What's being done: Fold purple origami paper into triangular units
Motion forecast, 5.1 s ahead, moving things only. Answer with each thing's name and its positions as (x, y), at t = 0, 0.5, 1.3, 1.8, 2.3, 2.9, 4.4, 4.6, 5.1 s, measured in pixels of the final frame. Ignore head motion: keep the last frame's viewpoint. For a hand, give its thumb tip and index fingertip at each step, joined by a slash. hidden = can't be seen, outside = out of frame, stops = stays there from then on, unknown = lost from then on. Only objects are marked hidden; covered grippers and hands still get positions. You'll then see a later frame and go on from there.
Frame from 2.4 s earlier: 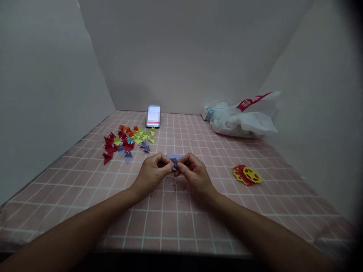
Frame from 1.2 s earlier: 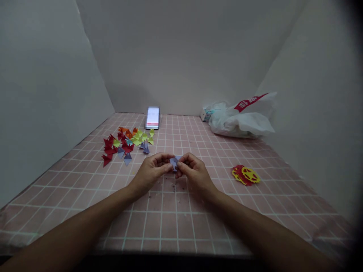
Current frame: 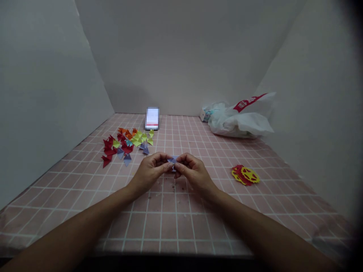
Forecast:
left hand: (174, 164)/(173, 160) (174, 167)/(173, 163) (171, 162)/(170, 164) (172, 164)/(171, 165) (173, 165)/(173, 165) (174, 167)/(173, 160) (172, 163)/(170, 166) (173, 166)/(168, 167) (175, 166)/(171, 169)

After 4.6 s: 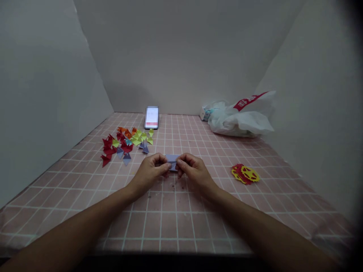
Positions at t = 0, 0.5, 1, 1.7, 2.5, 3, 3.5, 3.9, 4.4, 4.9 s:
left hand: (173, 165)/(168, 166) (175, 165)/(171, 168) (176, 166)/(171, 171) (176, 166)/(169, 172) (176, 164)/(169, 172) (176, 167)/(172, 173) (176, 166)/(170, 174) (177, 168)/(171, 174) (175, 163)/(171, 172) (174, 160)/(169, 167)

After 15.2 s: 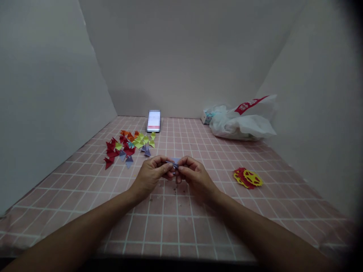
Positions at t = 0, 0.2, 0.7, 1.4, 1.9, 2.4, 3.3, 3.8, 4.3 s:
folded purple origami paper: (175, 166) (173, 167) (172, 169) (174, 170) (177, 174) (176, 173) (170, 269) outside outside
left hand: (174, 164)/(174, 164) (174, 164)/(172, 166) (171, 163)/(170, 170) (177, 170)/(171, 174) (180, 176)/(174, 179) (179, 174)/(173, 180) outside outside outside
right hand: (177, 168)/(179, 168) (174, 169)/(178, 171) (174, 169)/(179, 174) (175, 167)/(178, 174) (176, 166)/(181, 173) (178, 166)/(182, 177) (170, 255)/(176, 261) outside outside

